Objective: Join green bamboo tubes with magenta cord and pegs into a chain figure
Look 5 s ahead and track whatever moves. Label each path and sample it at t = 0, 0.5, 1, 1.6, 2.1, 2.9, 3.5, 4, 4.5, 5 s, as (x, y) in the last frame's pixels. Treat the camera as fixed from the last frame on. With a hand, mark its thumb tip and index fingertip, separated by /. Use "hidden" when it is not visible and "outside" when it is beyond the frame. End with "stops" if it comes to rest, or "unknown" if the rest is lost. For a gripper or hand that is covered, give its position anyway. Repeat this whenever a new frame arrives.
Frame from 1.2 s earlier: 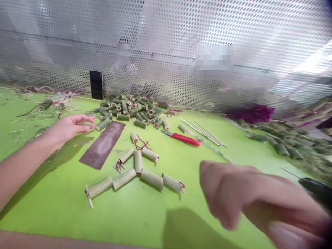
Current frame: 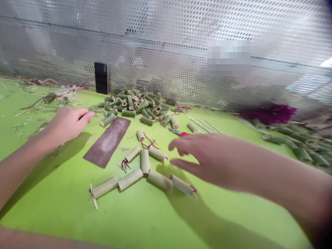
right hand: (172, 162)/(170, 158) (153, 144)/(150, 147) (156, 136)/(157, 137) (159, 130)/(161, 128) (151, 137)/(148, 133) (145, 147)/(144, 148) (144, 147)/(149, 154) (140, 155)/(152, 159) stops

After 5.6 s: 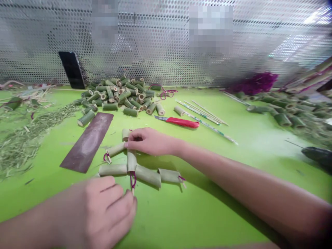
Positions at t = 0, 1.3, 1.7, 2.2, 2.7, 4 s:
bamboo tube figure strung on magenta cord: (132, 165) (131, 158) (131, 156) stops
left hand: (130, 217)/(135, 209) (127, 175)/(126, 173) (130, 173)/(138, 163) (130, 171)/(137, 165) stops
right hand: (124, 145)/(133, 150) (136, 174)/(140, 169) (140, 131)/(140, 131) (136, 132)/(133, 131) (135, 121)/(134, 123) (136, 120)/(138, 124)

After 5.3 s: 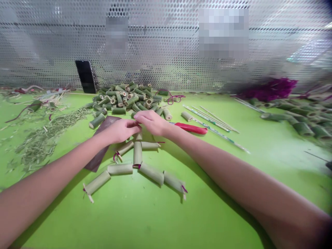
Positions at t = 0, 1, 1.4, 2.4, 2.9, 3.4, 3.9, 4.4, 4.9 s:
bamboo tube figure strung on magenta cord: (137, 158) (137, 164) (137, 168) stops
thin pale bamboo stick: (211, 118) (211, 118) (211, 118) (211, 118) (211, 118) (211, 118) (211, 118) (217, 114) (221, 101)
left hand: (142, 128)/(139, 133) (141, 136)/(134, 139) (141, 139)/(134, 143) (140, 139)/(132, 144) (141, 139)/(137, 143) (141, 139)/(135, 143) (140, 140)/(133, 143) (139, 135)/(134, 134) (132, 123)/(131, 129)
right hand: (135, 116)/(142, 124) (138, 127)/(144, 131) (139, 132)/(143, 136) (239, 104)/(240, 115) (212, 113)/(209, 118) (214, 119)/(214, 122) (235, 115)/(231, 119) (219, 122)/(220, 125) (225, 108)/(222, 113)

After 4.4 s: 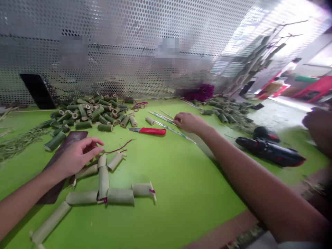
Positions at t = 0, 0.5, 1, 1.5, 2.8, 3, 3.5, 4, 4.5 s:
thin pale bamboo stick: (169, 116) (168, 107) (110, 156) (112, 156) (114, 181) (114, 182) (114, 186) (112, 193) (116, 176)
left hand: (104, 148)/(102, 147) (94, 138)/(96, 143) (109, 162)/(106, 154) (106, 160)/(104, 165) (116, 171)/(106, 196) (118, 176)/(104, 198) (119, 179)/(104, 201) (121, 184)/(104, 210) (116, 171)/(106, 193)
right hand: (173, 122)/(174, 124) (173, 111)/(173, 115) (128, 150)/(134, 154) (124, 152)/(129, 156) (118, 178)/(124, 190) (118, 181)/(125, 195) (114, 190)/(130, 194) (116, 189)/(131, 200) (121, 174)/(128, 187)

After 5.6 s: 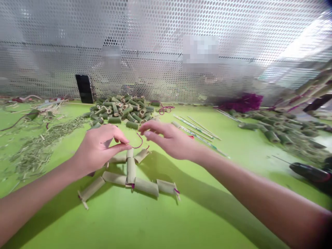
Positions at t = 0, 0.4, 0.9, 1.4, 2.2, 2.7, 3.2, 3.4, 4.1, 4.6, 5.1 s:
thin pale bamboo stick: (130, 147) (119, 143) (123, 150) (120, 154) (124, 152) (125, 154) (126, 154) (126, 153) (123, 149) (149, 157) (167, 166)
red-handled knife: (190, 137) (190, 137) (190, 137) (190, 137) (190, 137) (190, 137) (190, 137) (190, 137) (179, 136) (174, 136) (185, 131)
left hand: (132, 146)/(127, 146) (122, 144)/(117, 149) (120, 151)/(119, 160) (117, 153)/(113, 153) (120, 156)/(115, 160) (122, 162)/(121, 166) (121, 160)/(124, 164) (120, 162)/(124, 166) (121, 152)/(122, 151) (152, 156)/(152, 158) (167, 165)/(169, 172)
right hand: (144, 132)/(140, 135) (119, 146)/(118, 152) (123, 145)/(141, 154) (123, 158)/(130, 166) (123, 154)/(122, 158) (120, 152)/(125, 158) (121, 151)/(128, 157) (120, 152)/(127, 158) (121, 152)/(125, 158) (174, 136)/(173, 138) (186, 133)/(181, 131)

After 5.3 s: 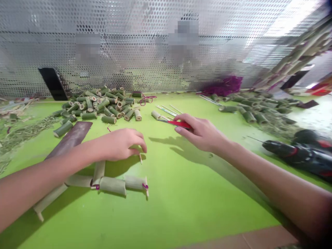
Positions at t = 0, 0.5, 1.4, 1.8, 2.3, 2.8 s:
red-handled knife: (177, 124) (158, 157) (155, 157) (155, 159) stops
left hand: (140, 152)/(144, 156) (149, 153)/(134, 150) (148, 159)/(136, 154) (147, 159)/(134, 153) (145, 160)/(135, 153) (145, 160)/(137, 152)
right hand: (176, 126)/(172, 124) (163, 160)/(163, 162) (161, 161)/(161, 161) (165, 161)/(163, 164) (163, 163)/(161, 161) (167, 161)/(164, 165)

